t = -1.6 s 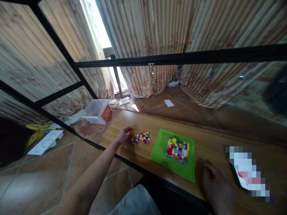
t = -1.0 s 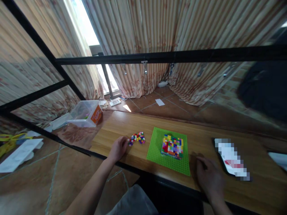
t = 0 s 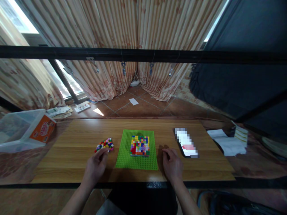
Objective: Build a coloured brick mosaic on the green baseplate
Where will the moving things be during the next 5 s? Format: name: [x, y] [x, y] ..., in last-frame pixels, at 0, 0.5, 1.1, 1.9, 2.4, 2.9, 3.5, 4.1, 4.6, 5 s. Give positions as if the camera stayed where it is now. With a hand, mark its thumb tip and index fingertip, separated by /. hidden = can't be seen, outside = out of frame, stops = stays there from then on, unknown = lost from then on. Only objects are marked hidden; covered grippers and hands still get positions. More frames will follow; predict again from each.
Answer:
small white brick: [109, 150] [109, 151] [109, 150] [125, 149] [132, 140] hidden hidden hidden hidden hidden
left hand: [108, 152]/[110, 151] [107, 152]/[110, 148] [107, 151]/[109, 147] [124, 150]/[128, 149] [130, 141]/[134, 140] [138, 142]/[141, 143] [136, 142]/[138, 141] [138, 145]/[140, 143] [130, 149]/[134, 143] [111, 151]/[113, 151]

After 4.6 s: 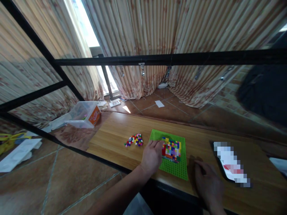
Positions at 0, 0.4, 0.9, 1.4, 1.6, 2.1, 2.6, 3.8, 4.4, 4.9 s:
small pink brick: hidden hidden hidden [156, 146] [166, 145] [167, 145] [170, 146] hidden hidden hidden
left hand: [160, 148]/[164, 143] [141, 145]/[142, 145] [142, 142]/[142, 143] [158, 146]/[159, 147] [163, 146]/[166, 147] [166, 145]/[169, 145] [169, 145]/[173, 146] [170, 148]/[173, 146] [170, 150]/[173, 147] [167, 151]/[172, 145]

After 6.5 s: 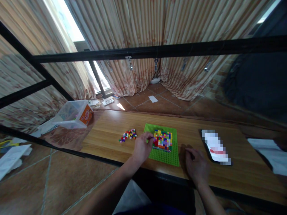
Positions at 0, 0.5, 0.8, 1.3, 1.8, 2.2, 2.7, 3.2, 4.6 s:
small toy brick: [154, 139] [160, 137] [160, 137] [161, 135] [160, 135] hidden hidden hidden hidden
left hand: [151, 139]/[154, 139] [157, 137]/[162, 137] [158, 137]/[163, 137] [159, 138]/[162, 132] [158, 137]/[161, 132] [161, 141]/[163, 137] [161, 141]/[163, 138] [161, 140]/[162, 140] [159, 133]/[156, 126]

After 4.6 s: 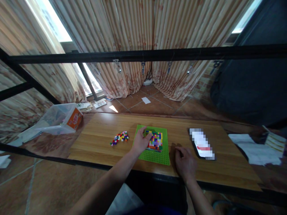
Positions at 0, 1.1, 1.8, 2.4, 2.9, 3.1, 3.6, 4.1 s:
small red brick: hidden hidden hidden [120, 138] [122, 141] [122, 141] [121, 143] [120, 146]
left hand: [150, 134]/[148, 128] [120, 137]/[121, 135] [117, 136]/[120, 136] [121, 138]/[121, 139] [122, 141]/[124, 141] [121, 142]/[124, 140] [122, 143]/[125, 141] [120, 146]/[123, 146]

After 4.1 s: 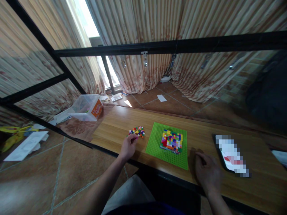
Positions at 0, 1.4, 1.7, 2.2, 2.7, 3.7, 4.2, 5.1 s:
left hand: [137, 140]/[139, 140] [144, 135]/[145, 135] [144, 134]/[147, 133] [145, 141]/[149, 142] [143, 143]/[148, 144] [140, 136]/[144, 134] [129, 135]/[131, 134] [137, 138]/[137, 135]

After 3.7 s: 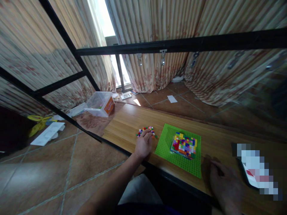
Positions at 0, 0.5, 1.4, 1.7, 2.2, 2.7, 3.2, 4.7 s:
left hand: [150, 136]/[154, 134] [139, 134]/[141, 133] [146, 137]/[147, 134] [145, 136]/[147, 136] [143, 136]/[147, 135] [144, 133]/[147, 132] [142, 130]/[146, 129] [147, 134]/[147, 134]

